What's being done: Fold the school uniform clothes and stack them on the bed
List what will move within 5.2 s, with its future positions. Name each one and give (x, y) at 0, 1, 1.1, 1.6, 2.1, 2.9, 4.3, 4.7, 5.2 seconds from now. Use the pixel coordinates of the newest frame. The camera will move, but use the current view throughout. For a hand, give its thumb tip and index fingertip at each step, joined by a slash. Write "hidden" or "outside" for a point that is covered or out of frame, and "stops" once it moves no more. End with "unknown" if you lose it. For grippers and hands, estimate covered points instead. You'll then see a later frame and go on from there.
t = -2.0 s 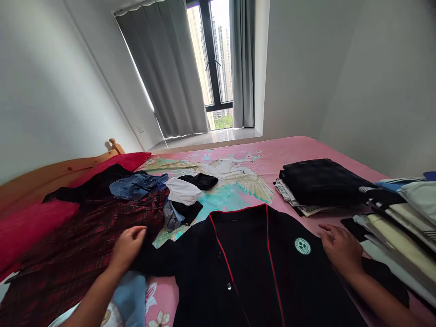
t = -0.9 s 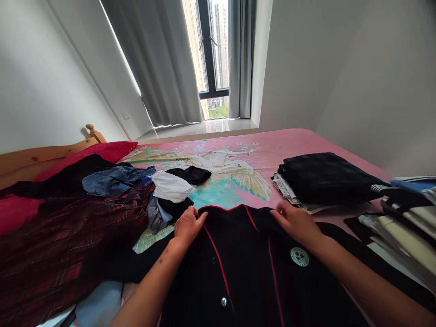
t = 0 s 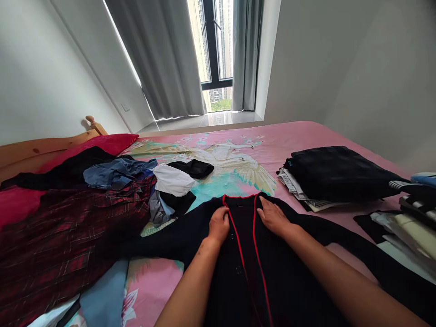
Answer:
black cardigan with red trim: (249, 277) (259, 301) (260, 300) (252, 301) (257, 304) (263, 309) (252, 293) (252, 281) (250, 279)
left hand: (228, 210)/(230, 207) (243, 243)/(237, 237) (244, 244)/(236, 236) (257, 290)/(243, 254) (252, 280)/(247, 283) (250, 265)/(242, 268) (250, 277)/(255, 267) (240, 241)/(241, 227) (240, 235)/(243, 234)
right hand: (260, 205)/(261, 196) (257, 228)/(258, 235) (254, 226)/(257, 233) (253, 235)/(256, 241) (278, 233)/(277, 236) (293, 231)/(291, 232) (244, 240)/(246, 245) (246, 233)/(248, 240) (246, 232)/(244, 238)

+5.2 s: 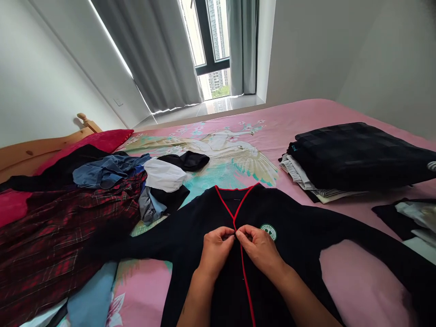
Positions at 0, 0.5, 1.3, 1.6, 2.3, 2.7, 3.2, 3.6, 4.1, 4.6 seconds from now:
black cardigan with red trim: (245, 280) (239, 271) (238, 279) (239, 280) (239, 285) (241, 285) (255, 298) (258, 316) (258, 311) (248, 295)
left hand: (232, 234)/(237, 233) (231, 239)/(234, 238) (230, 240)/(233, 235) (233, 238)/(237, 235) (235, 232)/(234, 234) (235, 232)/(234, 234) (237, 244)/(234, 230) (248, 287)/(243, 262) (246, 281)/(242, 266) (238, 286)/(240, 265)
right hand: (238, 231)/(236, 238) (238, 237)/(234, 238) (238, 236)/(240, 241) (238, 228)/(238, 237) (242, 279)/(248, 283) (248, 277)/(253, 286) (256, 276)/(255, 282) (259, 279)/(257, 286) (256, 276)/(254, 293) (253, 281)/(247, 284)

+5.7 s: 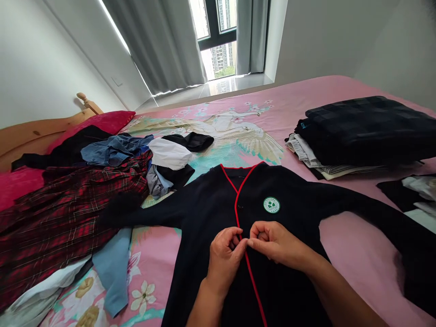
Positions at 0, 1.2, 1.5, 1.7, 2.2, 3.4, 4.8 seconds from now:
black cardigan with red trim: (248, 260) (257, 326) (253, 320) (251, 315) (253, 306) (252, 310) (253, 314)
left hand: (245, 240)/(243, 233) (242, 321)/(246, 288) (244, 313)/(246, 298) (246, 318)/(247, 318) (245, 312)/(249, 318) (244, 315)/(245, 320) (243, 313)/(245, 318)
right hand: (249, 244)/(254, 249) (261, 314)/(264, 315) (263, 316)/(261, 318) (263, 323)/(255, 319) (266, 311)/(254, 305) (265, 310)/(256, 307) (265, 315)/(259, 315)

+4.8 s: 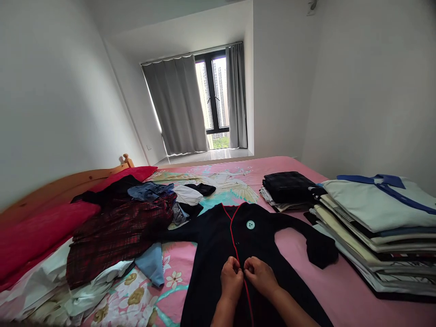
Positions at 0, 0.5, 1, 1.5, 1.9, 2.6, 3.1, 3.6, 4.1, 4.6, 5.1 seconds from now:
left hand: (238, 271)/(239, 269) (239, 271)/(242, 270) (241, 268)/(243, 268) (240, 267)/(242, 265) (241, 294)/(244, 279) (248, 297)/(247, 281) (247, 304)/(247, 280) (240, 300)/(245, 285) (243, 307)/(246, 283) (247, 295)/(247, 285) (251, 300)/(245, 300)
right hand: (249, 270)/(246, 272) (246, 265)/(246, 269) (246, 266)/(244, 266) (246, 265)/(245, 268) (246, 264)/(246, 269) (246, 263)/(245, 269) (250, 277)/(246, 273) (256, 308)/(250, 293) (259, 298)/(252, 289) (257, 292)/(254, 296) unknown

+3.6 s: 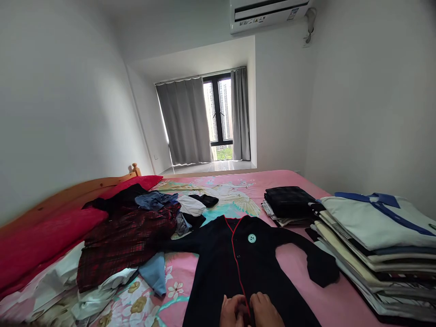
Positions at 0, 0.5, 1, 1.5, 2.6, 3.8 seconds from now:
left hand: (241, 314)/(246, 298) (244, 322)/(247, 297) (248, 308)/(248, 299) (251, 313)/(246, 313) (248, 318)/(247, 307) (249, 318)/(252, 314)
right hand: (257, 324)/(251, 308) (259, 312)/(253, 303) (258, 306)/(255, 310) unknown

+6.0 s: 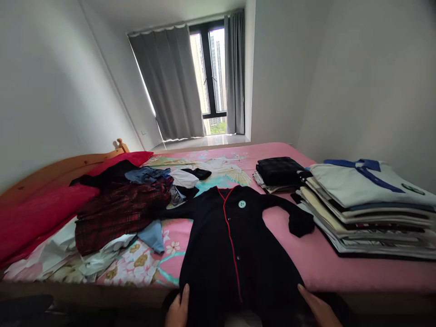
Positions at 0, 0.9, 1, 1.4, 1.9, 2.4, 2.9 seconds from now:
black cardigan with red trim: (234, 245) (235, 260) (236, 260) (235, 258) (236, 259) (235, 262) (234, 259)
left hand: (187, 287)/(189, 293) outside outside outside outside outside outside
right hand: (301, 284)/(297, 292) (318, 316)/outside (319, 325)/outside (314, 322)/outside outside/(281, 326) outside/(242, 323) outside/(236, 318)

